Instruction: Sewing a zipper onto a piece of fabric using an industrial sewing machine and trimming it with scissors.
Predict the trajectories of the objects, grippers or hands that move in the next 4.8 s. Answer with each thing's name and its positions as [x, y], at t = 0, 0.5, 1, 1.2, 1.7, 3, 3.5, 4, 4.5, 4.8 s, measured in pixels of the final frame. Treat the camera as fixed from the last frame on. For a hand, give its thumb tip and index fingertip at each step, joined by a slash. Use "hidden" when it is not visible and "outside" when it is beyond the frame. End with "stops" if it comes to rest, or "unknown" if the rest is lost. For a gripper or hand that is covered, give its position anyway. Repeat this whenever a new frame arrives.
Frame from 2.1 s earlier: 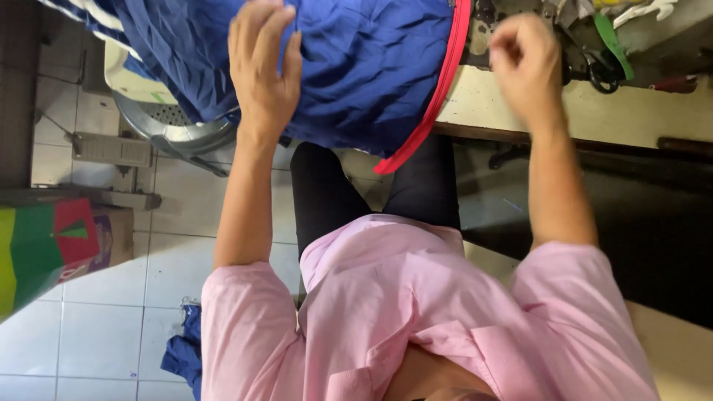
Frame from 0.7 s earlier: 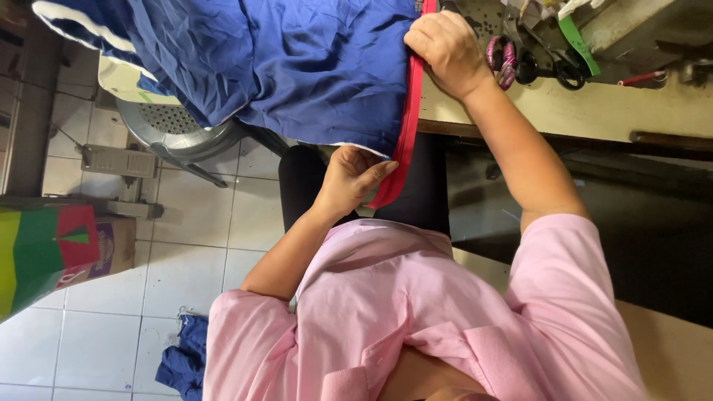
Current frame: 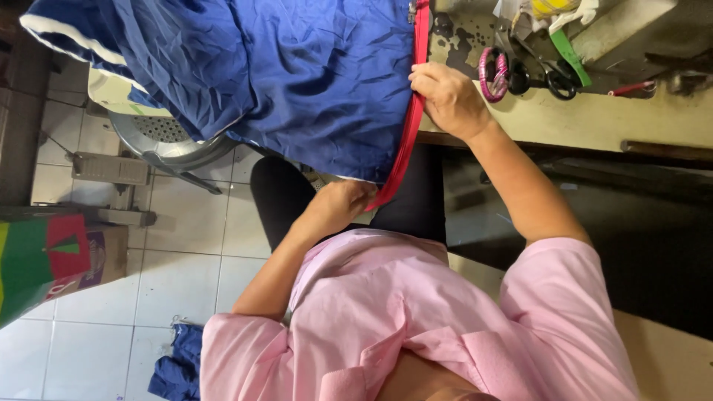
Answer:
blue garment with white trim: [258, 72] [256, 68] [253, 68] [250, 61] [249, 57] [249, 54] [248, 53] [249, 49] [249, 47] [254, 44]
red zipper: [414, 111] [415, 90] [415, 86] stops
left hand: [370, 201]/[365, 204] [405, 48]/[411, 35] [397, 55]/[397, 38] [397, 56]/[404, 28] [396, 54]/[401, 27] [389, 41]/[403, 31] [389, 36]/[403, 22] [399, 32]/[405, 26] [395, 28]/[399, 28] [395, 23]/[401, 22]
right hand: [422, 82]/[415, 89] [421, 87]/[408, 90] [403, 85]/[409, 72] [401, 86]/[409, 52] [401, 83]/[411, 49] [406, 72]/[415, 38] [407, 65]/[415, 31] [410, 59]/[415, 37] [412, 58]/[415, 32] [415, 53]/[417, 27]

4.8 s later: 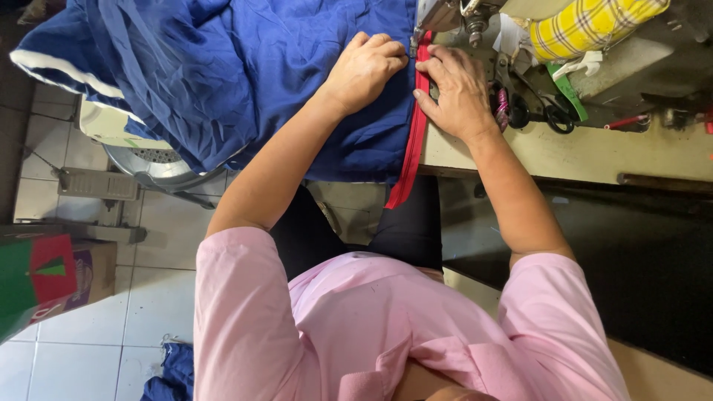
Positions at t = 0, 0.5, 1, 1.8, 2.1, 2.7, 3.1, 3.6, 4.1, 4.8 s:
left hand: [398, 63]/[404, 61] [408, 62]/[399, 66] [399, 89]/[402, 71] [394, 78]/[399, 62] [402, 77]/[407, 70] [396, 85]/[403, 69] [394, 76]/[403, 59] [394, 81]/[405, 65] [394, 72]/[405, 54] [390, 75]/[404, 65]
right hand: [417, 92]/[420, 68] [419, 86]/[422, 79] [415, 102]/[417, 89] [423, 101]/[417, 73] [424, 104]/[416, 89] [430, 102]/[414, 81] [430, 101]/[415, 73] [432, 105]/[414, 83] [434, 100]/[415, 73] [433, 102]/[414, 80]

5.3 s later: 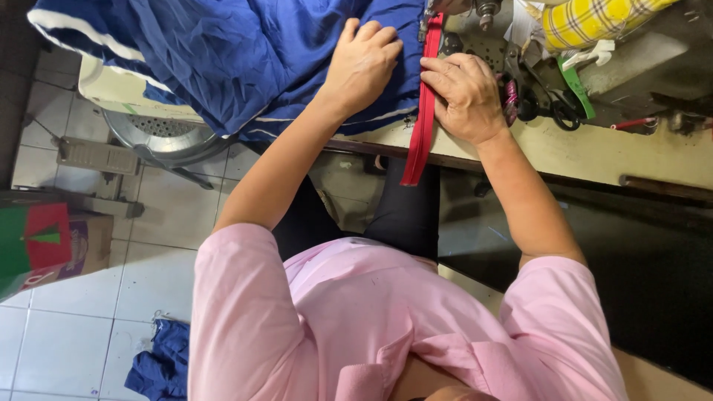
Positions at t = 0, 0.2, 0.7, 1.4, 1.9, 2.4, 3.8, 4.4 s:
blue garment with white trim: [274, 53] [275, 55] [268, 40] [264, 35] [268, 32] [269, 34] [273, 29] [276, 26]
left hand: [394, 55]/[394, 53] [353, 79]/[354, 65] [311, 62]/[298, 30] [409, 66]/[413, 67] [405, 66]/[416, 49] [404, 65]/[415, 39] [404, 57]/[410, 53] [404, 49]/[418, 34]
right hand: [425, 85]/[421, 72] [417, 89]/[417, 84] [414, 99]/[416, 104] [422, 115]/[420, 117] [421, 113]/[416, 108] [437, 116]/[416, 104] [420, 112]/[421, 88] [419, 108]/[422, 81]

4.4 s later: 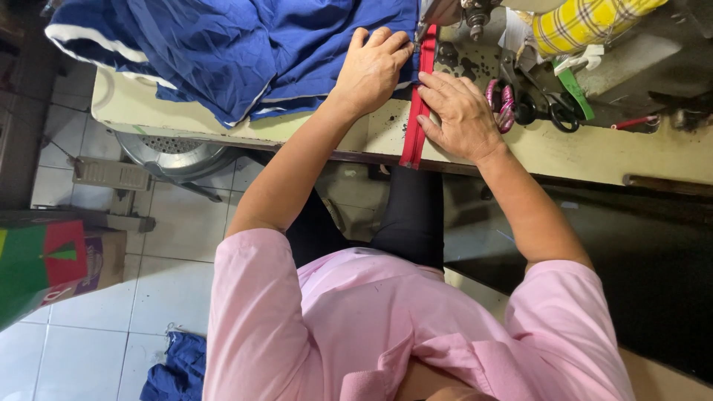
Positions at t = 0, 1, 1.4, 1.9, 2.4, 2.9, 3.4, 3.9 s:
blue garment with white trim: [274, 45] [278, 40] [278, 39] [282, 37] [285, 35] stops
red zipper: [421, 96] [422, 90] [421, 88] [422, 85] [421, 82] [422, 81] [423, 78] [423, 74]
left hand: [399, 60]/[412, 45] [406, 68]/[403, 72] [400, 78]/[412, 58] [402, 77]/[412, 53] [402, 71]/[411, 55] [402, 60]/[411, 50] [401, 53]/[411, 44] [401, 49]/[413, 36]

